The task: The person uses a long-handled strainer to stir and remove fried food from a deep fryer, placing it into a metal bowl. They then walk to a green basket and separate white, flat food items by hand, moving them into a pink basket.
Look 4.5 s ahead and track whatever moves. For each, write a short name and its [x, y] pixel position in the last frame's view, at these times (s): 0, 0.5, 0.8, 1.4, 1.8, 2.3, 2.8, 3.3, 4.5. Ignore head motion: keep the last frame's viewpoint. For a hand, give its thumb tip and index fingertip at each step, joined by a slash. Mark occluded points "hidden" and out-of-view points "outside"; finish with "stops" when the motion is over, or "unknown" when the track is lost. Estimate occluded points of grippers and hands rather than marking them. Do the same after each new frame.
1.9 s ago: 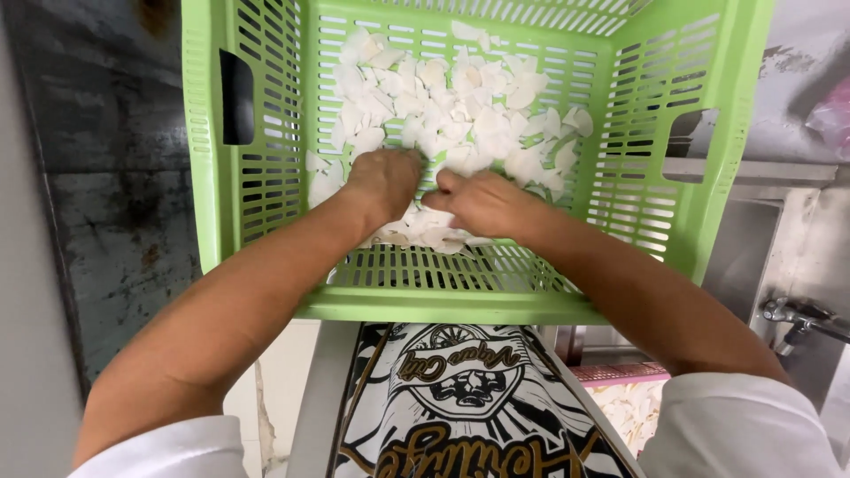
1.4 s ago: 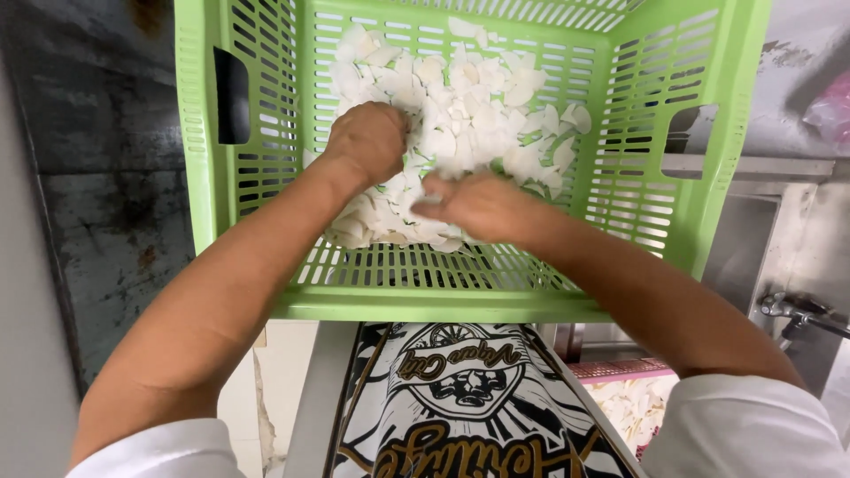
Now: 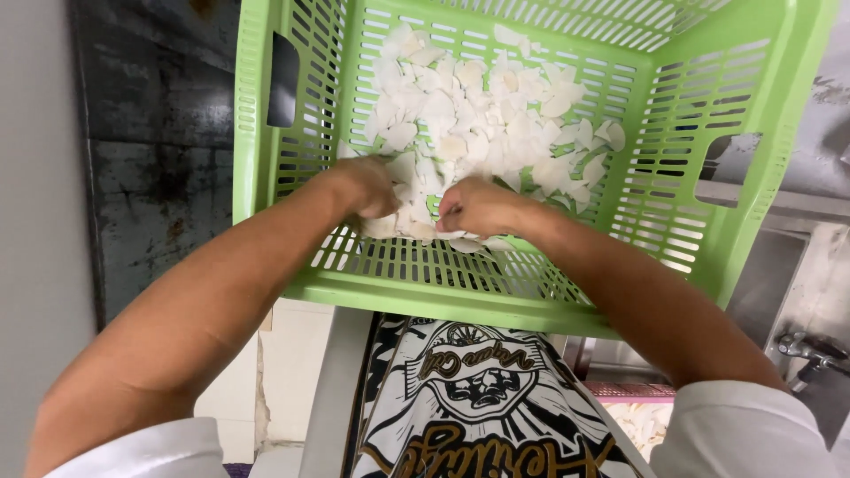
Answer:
pile of white flat chips: [478, 130] [468, 124] [479, 135] [473, 107] [479, 121] [479, 121] [472, 100] [467, 151] [495, 130]
handful of white flat chips: hidden hidden hidden hidden [524, 96] [537, 138] [468, 131] [497, 116] [645, 450]
left hand: [384, 208]/[374, 175] [446, 138]/[437, 137] [441, 107]/[450, 79] [404, 221]/[406, 182] [402, 204]/[422, 196] [449, 143]/[461, 137] [399, 128]/[416, 116] [451, 93]/[463, 102] [433, 131]/[447, 118]
right hand: [441, 225]/[441, 216] [454, 165]/[446, 159] [527, 113]/[528, 124] [449, 158]/[444, 136] [529, 94]/[547, 117] [526, 115]/[516, 106] [463, 133]/[454, 130] [498, 118]/[502, 118] [648, 451]/[644, 452]

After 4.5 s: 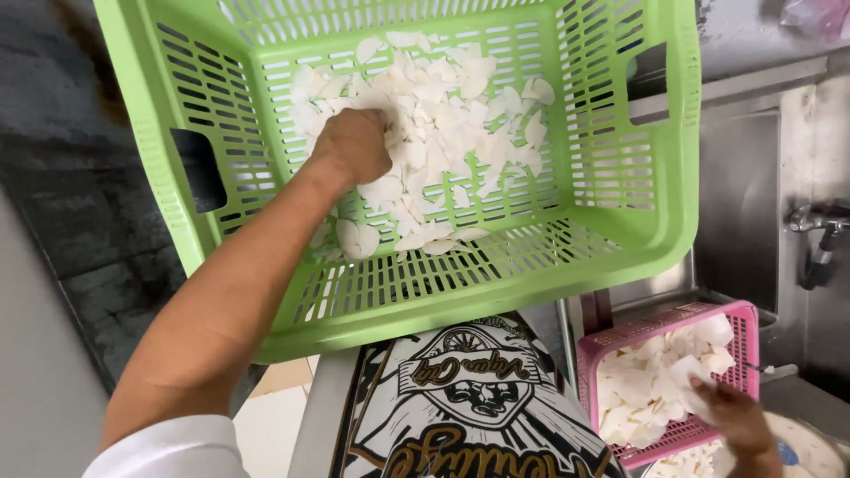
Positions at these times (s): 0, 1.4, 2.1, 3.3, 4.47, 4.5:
pile of white flat chips: [425, 133] [395, 178] [395, 178] [385, 151] [360, 165] [363, 163]
handful of white flat chips: hidden [429, 133] [398, 109] [428, 126] [431, 110] [432, 112]
left hand: [368, 156]/[379, 137] [407, 135]/[408, 150] [392, 103]/[385, 120] [365, 179]/[370, 159] [344, 117]/[357, 114] [356, 129]/[366, 124]
right hand: [691, 379]/[689, 381] [437, 141]/[432, 125] [416, 138]/[425, 140] [438, 131]/[437, 124] [432, 113]/[455, 127] [433, 117]/[453, 131]

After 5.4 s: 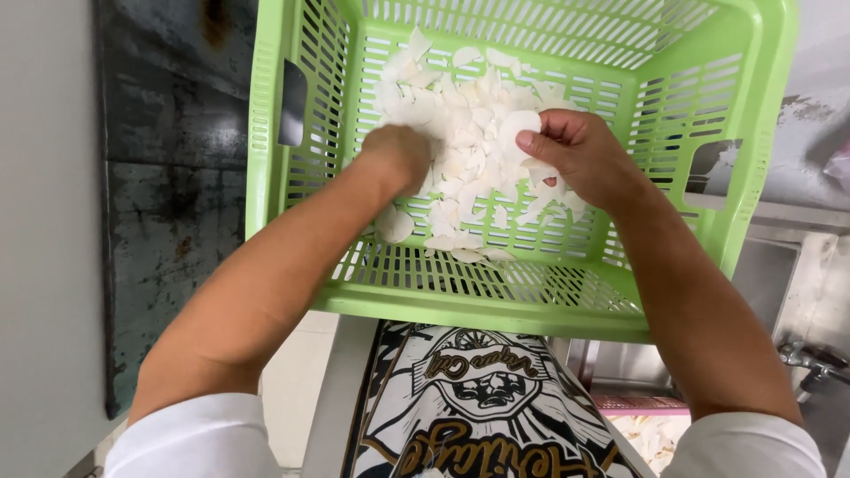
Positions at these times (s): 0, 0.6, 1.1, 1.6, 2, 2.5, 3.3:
pile of white flat chips: [465, 143] [490, 125] [490, 125] [490, 125] [490, 125] [512, 142] [531, 124]
handful of white flat chips: [519, 134] [509, 156] [492, 163] [526, 139] [548, 142] [759, 253] [646, 464]
left hand: [407, 175]/[409, 170] [400, 216]/[415, 222] [473, 152]/[482, 139] [511, 145]/[525, 120] [531, 124]/[526, 134] [461, 151]/[440, 148] [490, 173]/[523, 157]
right hand: [523, 143]/[522, 148] [522, 165]/[524, 169] [498, 172]/[493, 154] [540, 147]/[539, 148] [550, 149]/[550, 151] [759, 251]/[791, 241] [640, 470]/outside

